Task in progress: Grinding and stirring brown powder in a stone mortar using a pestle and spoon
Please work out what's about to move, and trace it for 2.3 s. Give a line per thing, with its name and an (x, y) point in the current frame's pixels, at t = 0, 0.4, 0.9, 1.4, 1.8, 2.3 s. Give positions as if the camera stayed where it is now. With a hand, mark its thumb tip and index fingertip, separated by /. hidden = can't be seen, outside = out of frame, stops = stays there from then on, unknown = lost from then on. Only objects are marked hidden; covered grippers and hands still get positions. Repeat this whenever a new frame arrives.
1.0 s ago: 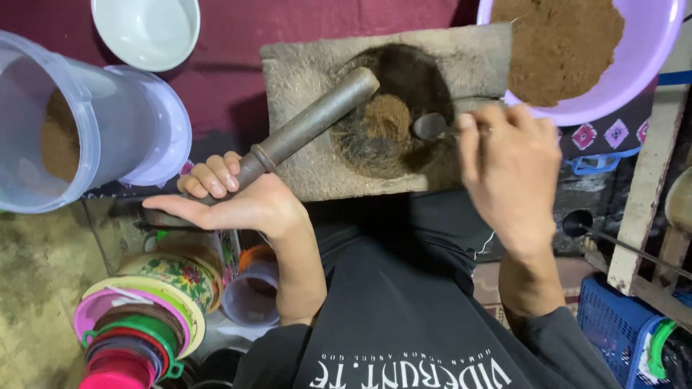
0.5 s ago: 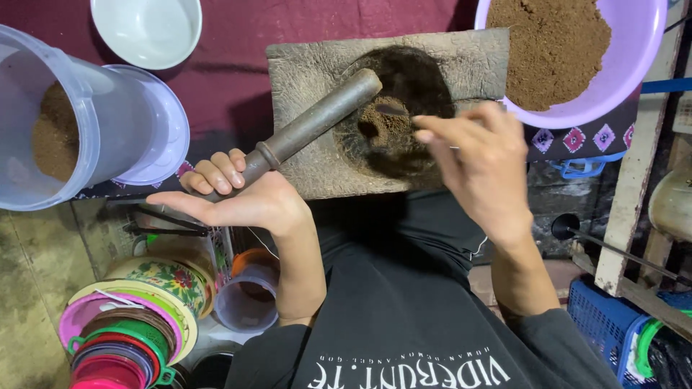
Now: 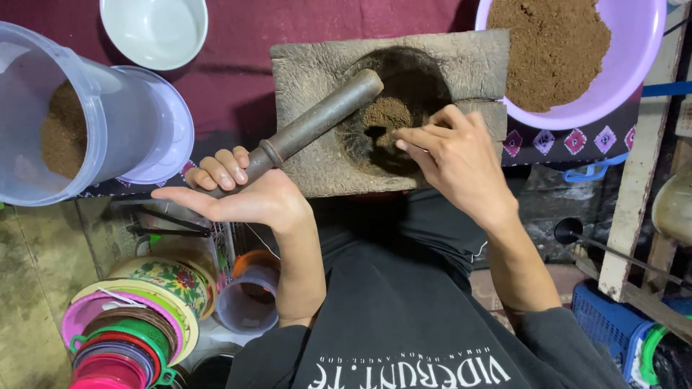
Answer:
metal spoon: (416, 144) (421, 138) (425, 135) (431, 120) (442, 105) (477, 95)
right hand: (409, 141)/(400, 138) (414, 133)/(408, 129) (417, 132)/(410, 127) (419, 120)/(414, 117) (437, 115)/(431, 109) (521, 97)/(486, 98)

